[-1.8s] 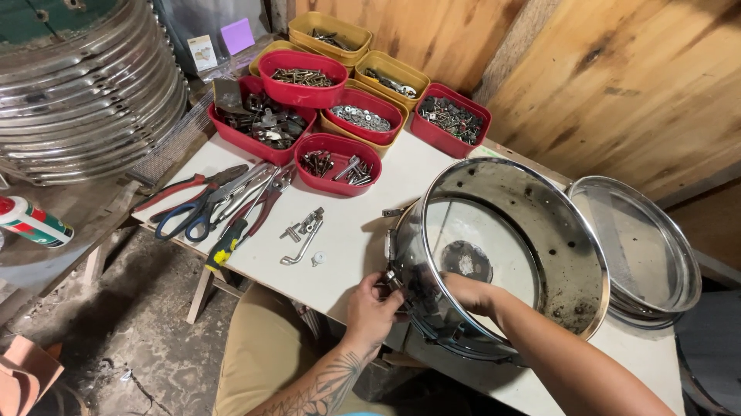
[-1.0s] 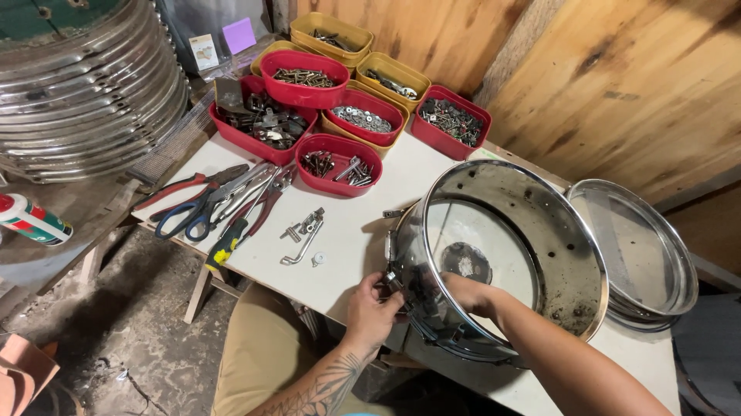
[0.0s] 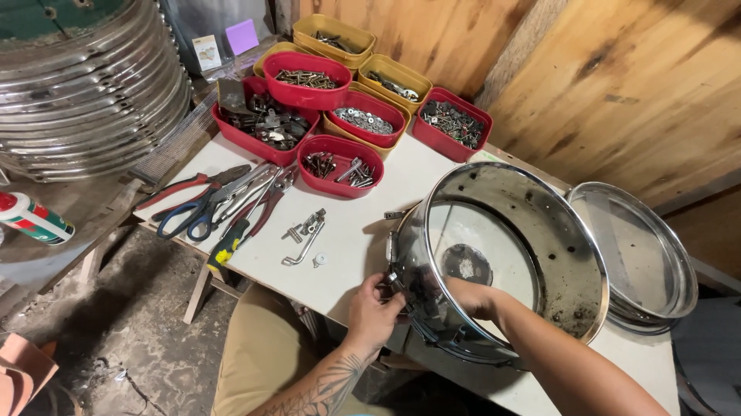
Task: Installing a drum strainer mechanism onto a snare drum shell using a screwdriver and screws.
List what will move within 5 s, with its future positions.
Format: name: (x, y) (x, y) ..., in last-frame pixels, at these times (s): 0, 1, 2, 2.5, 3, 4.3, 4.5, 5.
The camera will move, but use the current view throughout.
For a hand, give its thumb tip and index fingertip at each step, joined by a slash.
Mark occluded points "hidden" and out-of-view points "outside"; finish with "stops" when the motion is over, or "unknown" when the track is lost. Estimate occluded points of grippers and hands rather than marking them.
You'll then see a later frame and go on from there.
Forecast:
right hand: (429, 302)/(425, 293) (426, 285)/(422, 303) (433, 303)/(423, 304) (433, 301)/(424, 298) (438, 302)/(427, 298) (438, 304)/(427, 299) (436, 305)/(434, 311) (430, 301)/(427, 294)

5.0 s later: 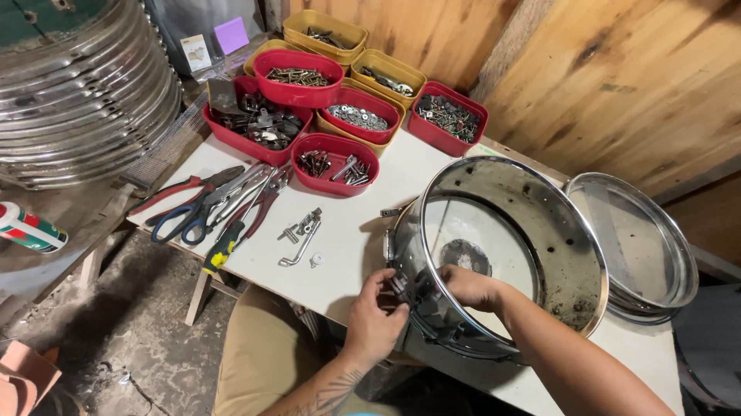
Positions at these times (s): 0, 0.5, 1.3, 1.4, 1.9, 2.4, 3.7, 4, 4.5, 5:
black and yellow screwdriver: (236, 228) (236, 228) (236, 228) (236, 228) (236, 228) (236, 228) (246, 226) (237, 225) (387, 237) (607, 258)
chrome strainer mechanism: (395, 290) (397, 297) (407, 303) (398, 309) (374, 322) (373, 299) (403, 304) stops
left hand: (407, 307)/(393, 272) (413, 309)/(404, 279) (422, 295)/(425, 276) (406, 309)/(414, 278) (403, 325)/(389, 297) (392, 313)/(383, 276) (238, 263)/(229, 239) (230, 253)/(226, 231) (375, 287)/(376, 277) (401, 314)/(398, 317)
right hand: (427, 300)/(425, 293) (439, 286)/(437, 300) (500, 279)/(499, 285) (505, 271)/(500, 279) (502, 267)/(501, 283) (460, 281)/(459, 282) (464, 282)/(462, 276) (466, 276)/(463, 270) (403, 284)/(399, 238) (619, 301)/(617, 262)

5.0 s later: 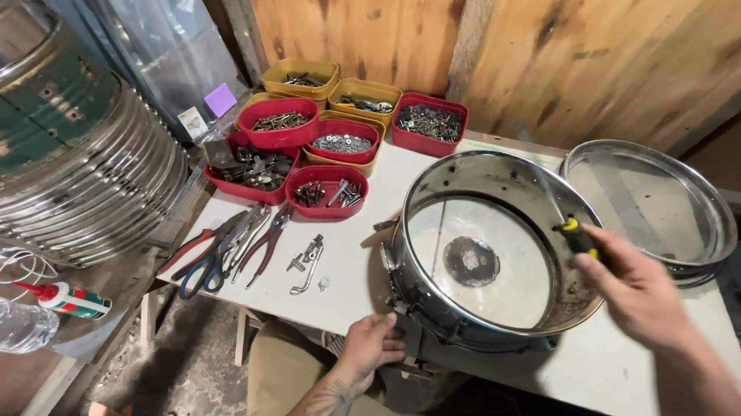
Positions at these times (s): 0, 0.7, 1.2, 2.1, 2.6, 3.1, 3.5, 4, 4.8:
black and yellow screwdriver: (567, 226) (494, 257) (475, 271) (471, 282) (472, 281) (471, 281) (470, 281) (467, 278) (465, 266)
chrome strainer mechanism: (399, 306) (391, 304) (381, 301) (379, 309) (381, 306) stops
left hand: (393, 316)/(395, 320) (396, 298)/(403, 300) (415, 306)/(395, 282) (406, 320)/(399, 295) (408, 315)/(399, 289) stops
right hand: (584, 266)/(577, 229) (538, 245)/(522, 232) (535, 249)/(510, 237) (526, 251)/(500, 244) (522, 252)/(501, 246) (522, 251)/(502, 247) (523, 253)/(500, 245) (523, 247)/(494, 239) (509, 218)/(501, 214)

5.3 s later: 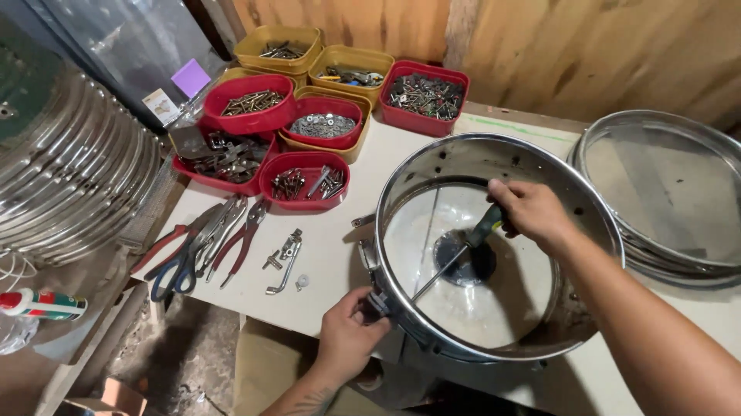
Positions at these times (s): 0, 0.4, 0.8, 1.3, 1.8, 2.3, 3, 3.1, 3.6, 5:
black and yellow screwdriver: (469, 244) (464, 235) (454, 232) (458, 236) stops
chrome strainer mechanism: (376, 306) (376, 305) (383, 310) (386, 315) (383, 313) (383, 311) (382, 312) (382, 310) (376, 301) (390, 317)
left hand: (390, 321)/(377, 290) (388, 321)/(372, 286) (391, 329)/(380, 290) (386, 333)/(382, 294) (389, 331)/(380, 292) (389, 331)/(379, 291) (389, 328)/(380, 292) (391, 329)/(379, 290) (385, 314)/(373, 283) (395, 336)/(386, 294)
right hand: (489, 181)/(488, 203) (475, 182)/(482, 180) (464, 186)/(481, 172) (479, 184)/(485, 181) (495, 195)/(486, 187) (477, 198)/(485, 197) (481, 199)/(483, 192) (474, 191)/(483, 191) (491, 203)/(482, 206) (482, 201)/(483, 196)

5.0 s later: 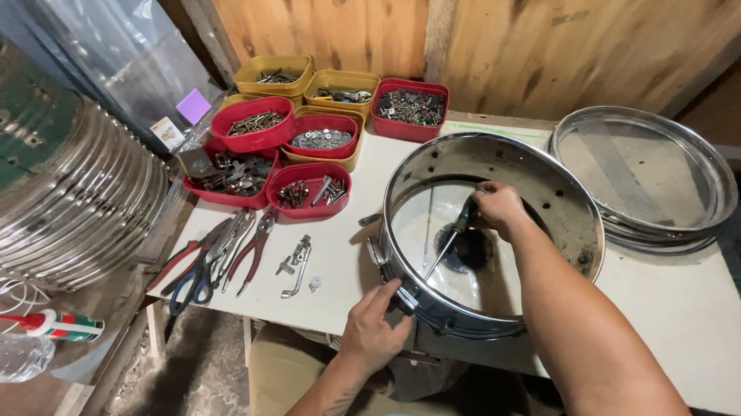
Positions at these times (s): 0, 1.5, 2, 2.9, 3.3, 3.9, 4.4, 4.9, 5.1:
black and yellow screwdriver: (457, 230) (513, 211) (512, 210) (502, 292) (455, 346) (426, 379) (433, 367) hidden hidden
flat metal washer: (316, 282) (316, 282) (316, 282) (316, 282) (316, 282) (316, 282) (339, 332) (349, 345) (347, 352)
left hand: (410, 317)/(398, 280) (319, 140)/(326, 137) (324, 131)/(325, 130) (322, 296)/(335, 294) (342, 299)/(345, 299) (318, 313)/(318, 297) (317, 315)/(316, 311) (348, 331)/(350, 326) (358, 339)/(365, 334)
right hand: (475, 191)/(475, 188) (545, 165)/(538, 153) (540, 165)/(534, 153) (578, 187)/(587, 198) (392, 410)/(391, 400) (339, 365)/(338, 314) (365, 348)/(351, 331) (370, 349)/(364, 340) (369, 348)/(367, 341)

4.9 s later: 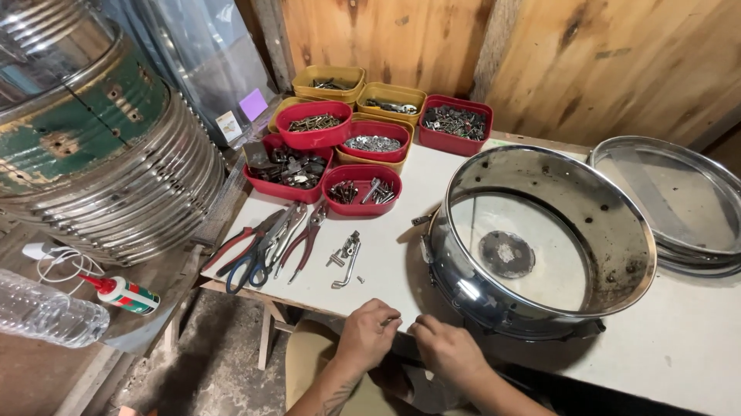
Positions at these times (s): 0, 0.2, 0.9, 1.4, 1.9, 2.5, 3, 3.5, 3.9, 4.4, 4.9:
black and yellow screwdriver: hidden hidden hidden (466, 347) (492, 352) hidden hidden hidden hidden (500, 350) (501, 349)
flat metal washer: (413, 327) (418, 330) (436, 327) (447, 335) (465, 334) (458, 344) (459, 343) (457, 349) (458, 350) (461, 343) (459, 341)
small screw: (360, 280) (360, 280) (360, 280) (364, 276) (389, 287) (453, 340) (454, 339) (455, 351) (456, 353) (458, 346) (458, 344)
flat metal washer: (394, 322) (399, 328) (435, 328) (449, 337) (468, 336) (461, 345) (462, 344) (460, 349) (461, 351) (464, 344) (462, 341)
left hand: (400, 320)/(400, 316) (413, 326)/(417, 324) (434, 330)/(436, 326) (356, 293)/(368, 284) (392, 296)/(397, 285) (462, 341)/(462, 331) (462, 339)/(460, 331) (461, 344)/(459, 339) (463, 347)/(462, 342) (463, 338)/(460, 333) (461, 335)/(459, 333)
right hand: (420, 339)/(414, 330) (423, 335)/(421, 329) (448, 337)/(439, 324) (450, 340)/(453, 334) (473, 341)/(472, 334) (461, 359)/(466, 343) (464, 353)/(466, 342) (467, 358)/(463, 347) (467, 354)/(465, 347) (469, 346)/(470, 341) (470, 345)/(473, 341)

